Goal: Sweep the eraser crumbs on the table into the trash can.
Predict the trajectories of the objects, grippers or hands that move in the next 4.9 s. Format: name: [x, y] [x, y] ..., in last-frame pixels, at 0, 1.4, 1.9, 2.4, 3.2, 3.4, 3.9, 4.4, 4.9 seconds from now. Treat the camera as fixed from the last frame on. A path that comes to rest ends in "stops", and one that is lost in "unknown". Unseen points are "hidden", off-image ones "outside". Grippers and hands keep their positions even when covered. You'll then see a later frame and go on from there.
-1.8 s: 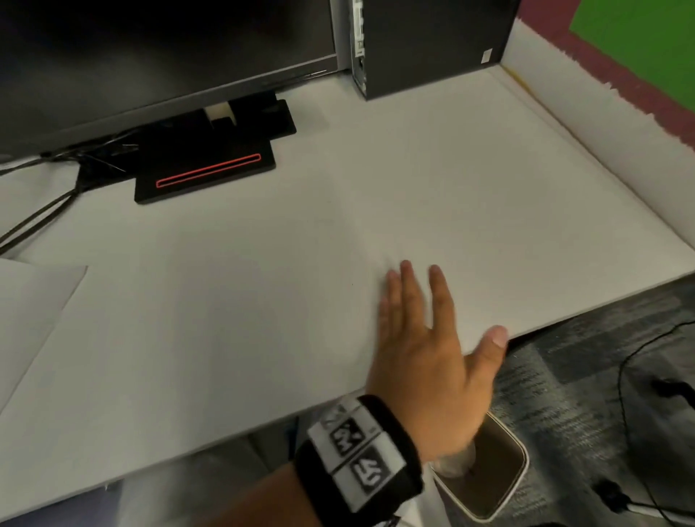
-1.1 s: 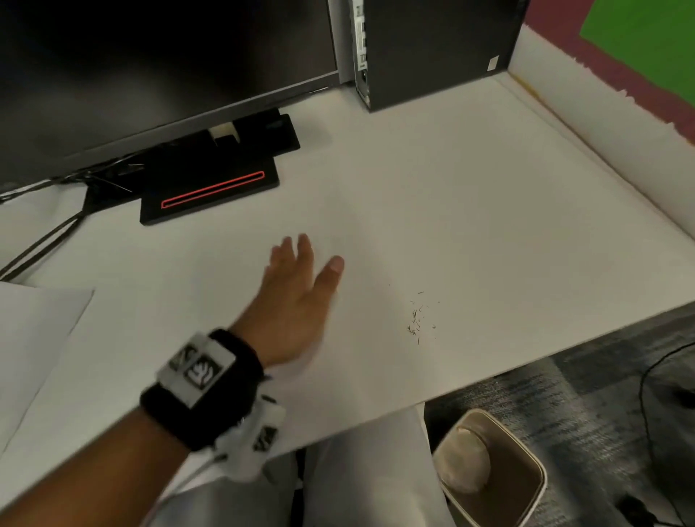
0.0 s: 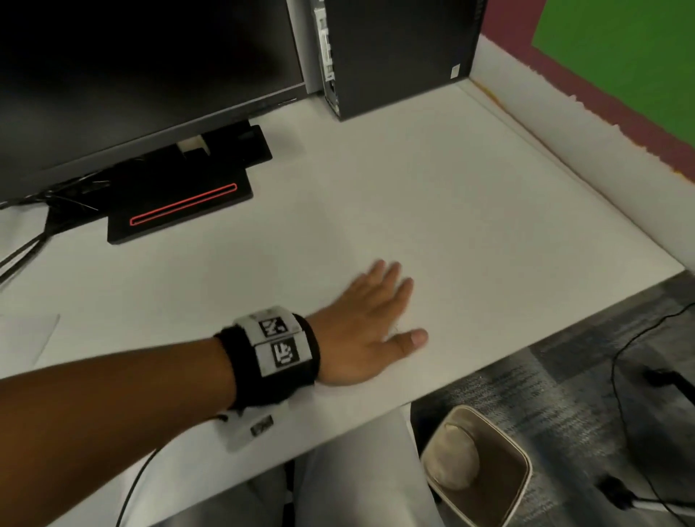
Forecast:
beige trash can: [476, 466] [476, 466] hidden hidden [485, 423] [492, 426] [515, 425] [540, 425] [537, 423]

